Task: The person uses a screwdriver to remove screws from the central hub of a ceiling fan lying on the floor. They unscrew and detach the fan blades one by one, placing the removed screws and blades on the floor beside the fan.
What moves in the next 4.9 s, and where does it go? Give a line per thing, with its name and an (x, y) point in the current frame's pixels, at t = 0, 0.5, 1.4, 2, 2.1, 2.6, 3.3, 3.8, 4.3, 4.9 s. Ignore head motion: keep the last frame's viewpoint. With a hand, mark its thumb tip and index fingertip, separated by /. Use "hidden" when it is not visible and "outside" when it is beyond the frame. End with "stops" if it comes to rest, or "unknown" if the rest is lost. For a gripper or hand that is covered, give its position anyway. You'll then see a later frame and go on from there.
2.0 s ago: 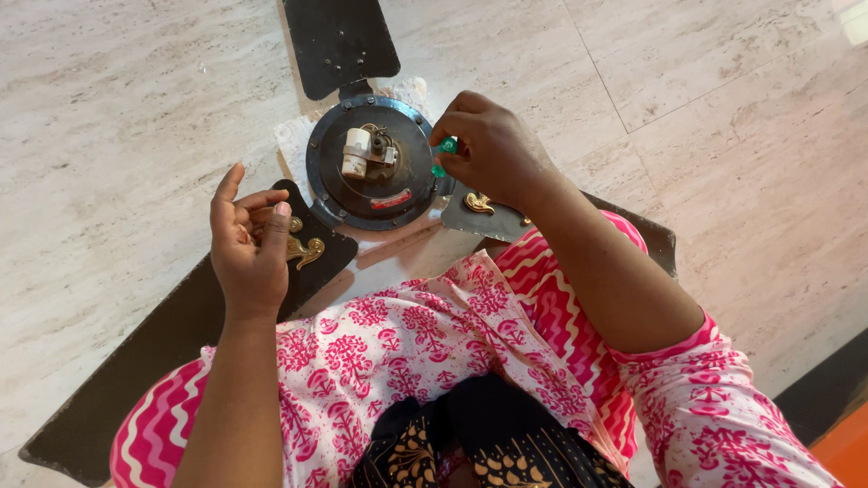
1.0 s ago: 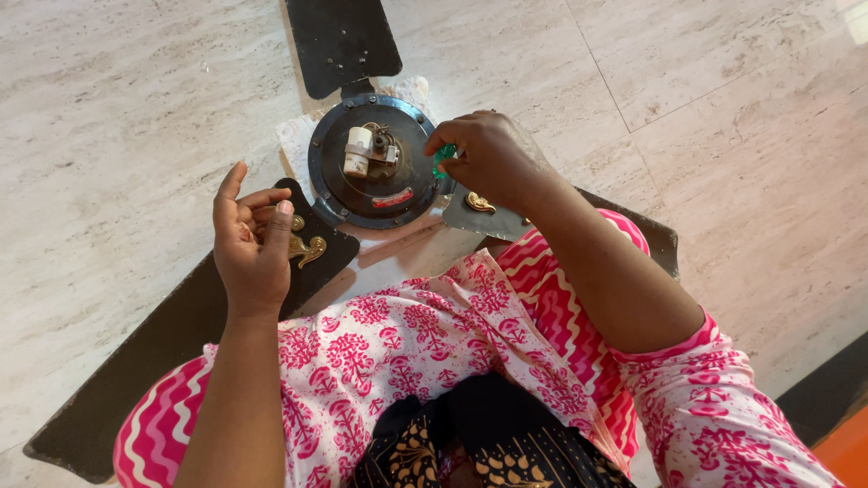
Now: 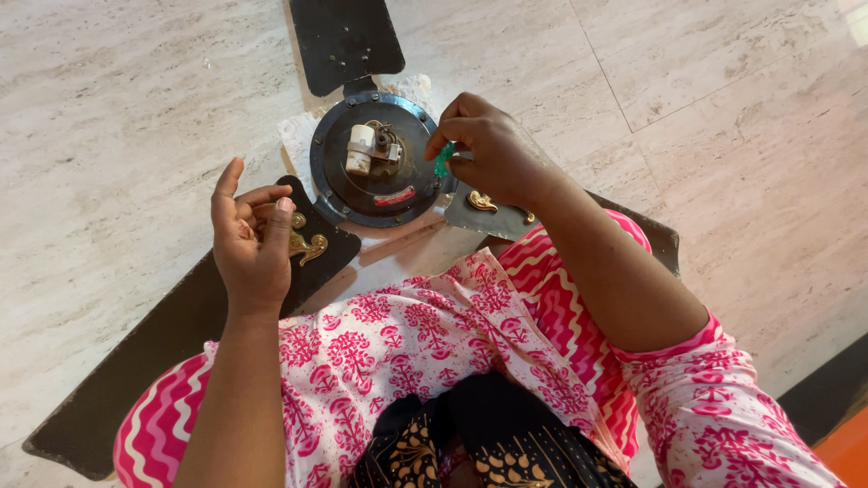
left hand: (286, 203)/(240, 164) (284, 203)/(238, 163) (286, 203)/(242, 163) (300, 205)/(259, 164) (317, 213)/(275, 172) (332, 251)/(291, 198) stops
right hand: (447, 167)/(429, 156) (437, 168)/(419, 147) (447, 150)/(443, 130) (447, 152)/(435, 134) (447, 157)/(429, 141) (424, 145)/(436, 135) (431, 153)/(437, 140) (451, 152)/(440, 137) (448, 154)/(434, 134) (440, 148)/(435, 135)

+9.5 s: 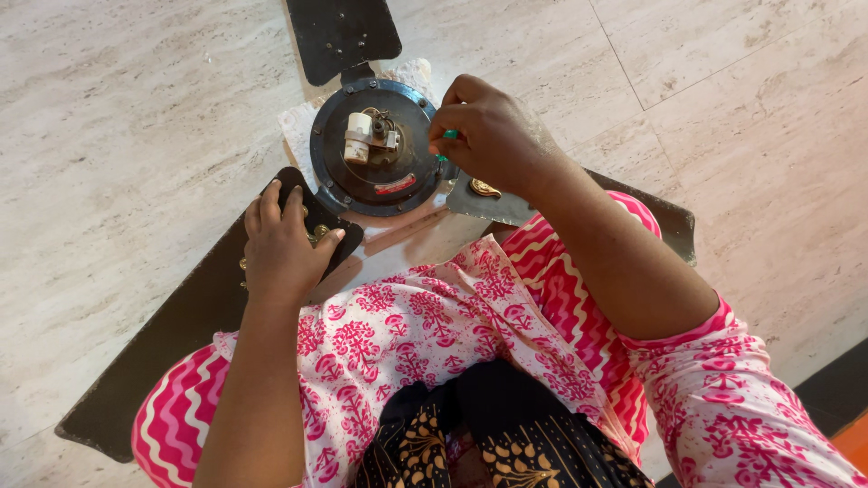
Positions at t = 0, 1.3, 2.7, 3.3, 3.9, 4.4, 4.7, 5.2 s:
green-handled screwdriver: (445, 145) (439, 148) (441, 152) (441, 142) (441, 153) (453, 134) (456, 124) hidden
right hand: (432, 149)/(432, 136) (441, 146)/(428, 135) (426, 132)/(427, 125) (448, 147)/(430, 128) (421, 137)/(415, 128) (446, 144)/(424, 130) (460, 96)/(446, 84) (446, 176)/(440, 156)

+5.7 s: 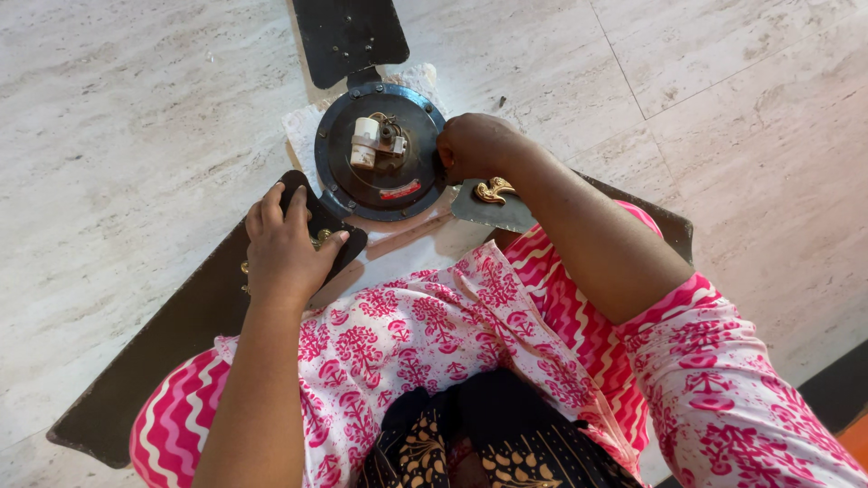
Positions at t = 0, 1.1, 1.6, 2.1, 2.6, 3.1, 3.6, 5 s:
green-handled screwdriver: hidden hidden (498, 90) (343, 189) (332, 209) (323, 212) (325, 210) (335, 202)
left hand: (347, 239)/(301, 190) (345, 268)/(295, 189) (348, 267)/(300, 186) (320, 216)/(312, 175) (337, 216)/(322, 193) (337, 215)/(321, 193) (344, 207)/(338, 195) (333, 220)/(333, 194)
right hand: (456, 177)/(456, 166) (494, 113)/(490, 109) (505, 53)/(473, 40) (329, 176)/(332, 161) (313, 204)/(326, 182) (319, 211)/(321, 196) (326, 213)/(317, 198) (333, 219)/(339, 190)

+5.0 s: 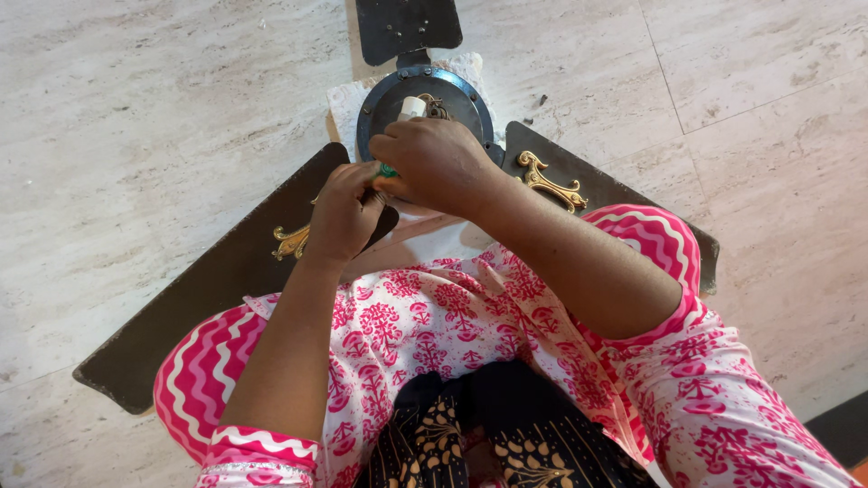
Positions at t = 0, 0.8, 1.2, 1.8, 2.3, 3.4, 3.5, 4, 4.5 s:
right hand: (383, 188)/(392, 160) (381, 196)/(376, 163) (384, 181)/(397, 168) (390, 197)/(383, 174) (387, 197)/(375, 168) (369, 170)/(401, 160) (373, 171)/(402, 164) (388, 197)/(390, 158) (385, 197)/(374, 165)

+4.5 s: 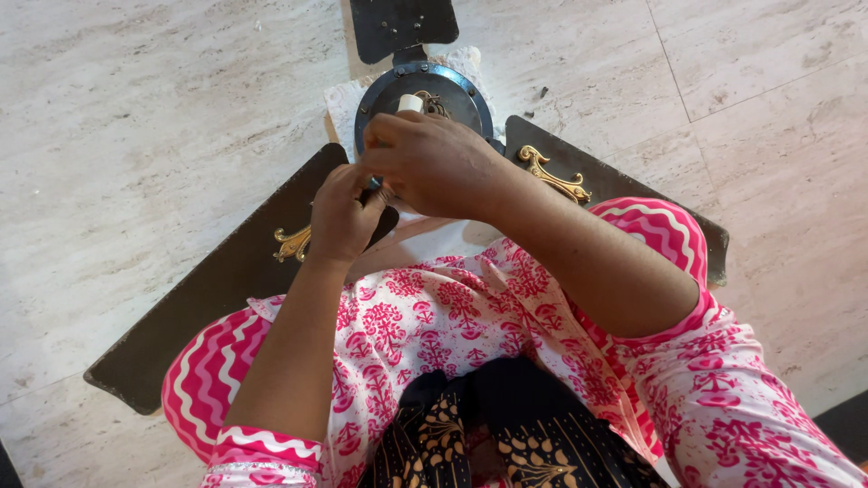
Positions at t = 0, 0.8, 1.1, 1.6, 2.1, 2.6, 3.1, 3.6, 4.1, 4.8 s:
right hand: (381, 197)/(368, 166) (395, 195)/(381, 170) (380, 184)/(394, 158) (370, 192)/(389, 161) (387, 201)/(367, 166) (380, 186)/(383, 167) (388, 193)/(378, 171) (383, 196)/(367, 190) (371, 186)/(382, 167) (385, 185)/(376, 161)

